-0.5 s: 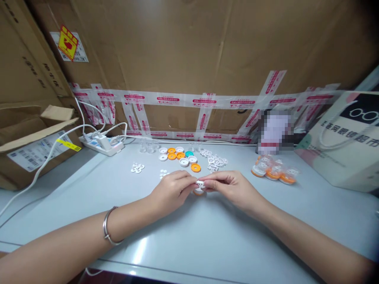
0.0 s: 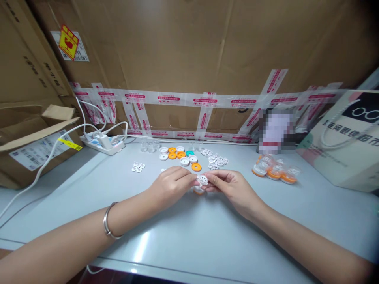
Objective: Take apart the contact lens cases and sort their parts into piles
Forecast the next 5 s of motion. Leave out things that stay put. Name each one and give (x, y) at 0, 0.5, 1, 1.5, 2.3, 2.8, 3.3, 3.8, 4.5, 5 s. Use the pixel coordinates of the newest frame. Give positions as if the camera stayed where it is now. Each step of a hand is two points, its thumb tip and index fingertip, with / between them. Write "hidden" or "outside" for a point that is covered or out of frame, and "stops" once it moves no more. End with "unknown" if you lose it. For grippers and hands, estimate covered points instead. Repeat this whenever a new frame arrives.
white lens basket holder: (202, 180) (202, 185) (196, 174) (193, 171) (202, 183) (204, 182) (199, 179) (202, 179) (212, 167) hidden
white perforated basket lid: hidden (204, 185) (217, 164) (225, 166) hidden hidden hidden hidden hidden hidden
white perforated basket lid: hidden hidden hidden hidden (204, 183) (206, 181) (225, 166) hidden hidden hidden
left hand: (195, 184)/(197, 180) (200, 189)/(204, 182) (195, 180)/(198, 178) (192, 172)/(194, 173) (195, 182)/(201, 179) (193, 185)/(204, 184) (195, 182)/(196, 177) (200, 188)/(200, 177) (201, 197)/(199, 182) (202, 196)/(200, 189)
right hand: (205, 175)/(199, 175) (200, 184)/(200, 183) (212, 169)/(215, 168) (225, 165)/(226, 165) (206, 181)/(204, 187) (206, 175)/(205, 181) (226, 164)/(229, 166) (204, 177)/(204, 179) (210, 170)/(211, 169) (199, 192)/(200, 186)

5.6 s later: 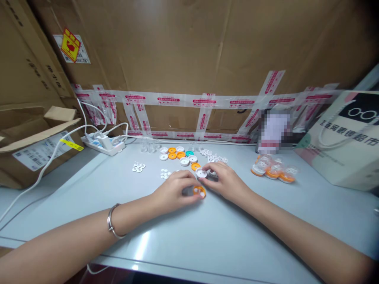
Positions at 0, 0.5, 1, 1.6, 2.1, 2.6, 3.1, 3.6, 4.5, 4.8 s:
white inner cap: (201, 174) (190, 167) stops
small white plug: (203, 194) (204, 197) (198, 192) (200, 193) (202, 193) (203, 193) (204, 194) (201, 195) (172, 161) (164, 170)
left hand: (202, 197)/(205, 189) (200, 200)/(206, 196) (203, 202)/(200, 189) (199, 193)/(199, 195) (196, 193)/(192, 197) (162, 167)/(163, 171) (165, 169)/(164, 172) (205, 203)/(204, 194) (170, 165)/(173, 166) (161, 168)/(165, 171)
right hand: (202, 178)/(202, 174) (192, 172)/(189, 168) (204, 196)/(202, 195) (201, 197)/(201, 197) (201, 199)/(203, 202) (203, 199)/(204, 199) (203, 198)/(204, 196) (204, 196)/(203, 196) (204, 175)/(203, 177) (203, 179)/(202, 180)

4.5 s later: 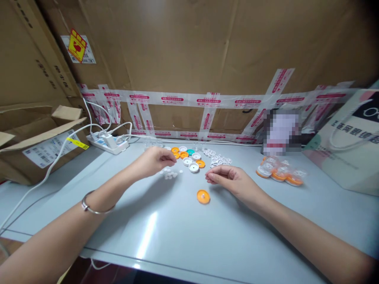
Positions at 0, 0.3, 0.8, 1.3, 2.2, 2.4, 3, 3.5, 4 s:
orange cap: (203, 197) (203, 197) (203, 192) (203, 189) (200, 191) (200, 191) (199, 190) (205, 178) (205, 179)
small white plug: (175, 161) (167, 170) hidden hidden hidden hidden hidden hidden hidden
left hand: (174, 165)/(177, 167) (164, 168)/(168, 171) (183, 171)/(185, 173) (200, 189)/(202, 190) (196, 190)/(194, 191) (194, 183)/(193, 184) (132, 155)/(131, 158) (139, 152)/(137, 154) (201, 195)/(205, 193)
right hand: (208, 176)/(207, 178) (207, 180)/(206, 181) (205, 199)/(202, 191) (201, 195)/(198, 188) (203, 196)/(200, 194) (200, 195)/(198, 192) (201, 195)/(196, 189) (204, 183)/(203, 177) (204, 181)/(202, 176)

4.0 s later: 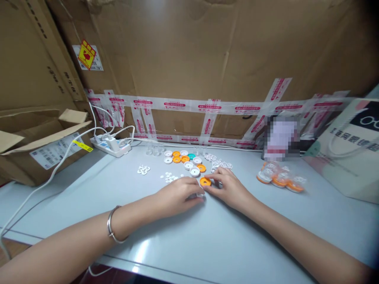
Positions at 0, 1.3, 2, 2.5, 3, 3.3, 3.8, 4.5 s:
orange cap: (205, 182) (178, 165) stops
small white ring: (200, 195) (143, 169) hidden hidden hidden hidden hidden hidden
clear lens case cup: (267, 173) (267, 173) (267, 173) (267, 173) (268, 173) (256, 179) (208, 193) (209, 195)
white and orange lens case cap: (264, 178) (264, 178) (264, 178) (264, 178) (266, 179) (254, 185) (206, 200) (207, 200)
left hand: (202, 198)/(206, 197) (138, 167)/(142, 169) (164, 164)/(171, 165) (177, 179)/(183, 180) (172, 184)/(176, 183) (172, 186)/(175, 183) (192, 193)/(199, 185) (210, 208)/(203, 199)
right hand: (205, 185)/(203, 180) (182, 168)/(180, 167) (246, 163)/(245, 165) (287, 160)/(286, 160) (264, 178)/(266, 171) (255, 183)/(252, 175) (207, 202)/(206, 183) (202, 200)/(208, 196)

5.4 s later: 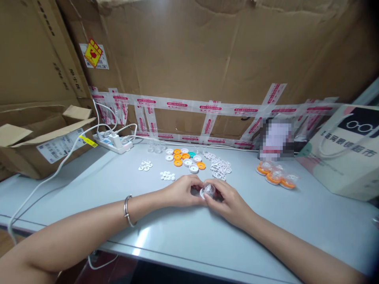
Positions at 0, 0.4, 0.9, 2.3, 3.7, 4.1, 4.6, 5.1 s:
clear lens case cup: (209, 190) (208, 189) (207, 189) (216, 148) hidden hidden hidden hidden
white lens basket holder: hidden hidden hidden (206, 190) (212, 179) (214, 173) (207, 176) (206, 172)
left hand: (209, 203)/(208, 195) (207, 205)/(201, 193) (207, 203)/(204, 194) (208, 203)/(209, 195) (208, 202)/(212, 192) (209, 209)/(215, 189) (209, 176)/(208, 173) (209, 177)/(211, 172)
right hand: (207, 195)/(203, 190) (199, 193)/(206, 188) (200, 195)/(205, 187) (213, 149)/(213, 145) (211, 179)/(210, 182) (211, 176)/(209, 173) (207, 183)/(212, 179) (210, 177)/(206, 174)

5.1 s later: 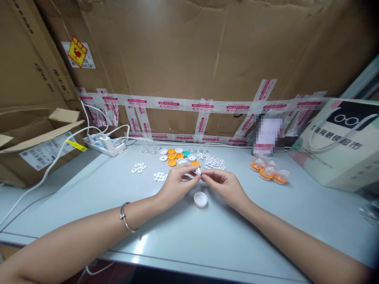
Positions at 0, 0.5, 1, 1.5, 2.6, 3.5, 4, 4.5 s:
white lens basket holder: (198, 171) (202, 180) (202, 180) (205, 186) (195, 174) (202, 183) (204, 183) (196, 174)
left hand: (201, 177)/(204, 171) (200, 184)/(205, 178) (200, 184)/(204, 178) (200, 189)/(205, 185) (197, 177)/(199, 176) (200, 184)/(202, 183) (198, 187)/(205, 186) (195, 175)/(198, 176)
right hand: (202, 177)/(199, 174) (203, 184)/(199, 177) (203, 183)/(200, 177) (205, 186)/(204, 184) (216, 170)/(214, 172) (205, 181)/(202, 185) (204, 178)/(202, 183) (219, 168)/(219, 170)

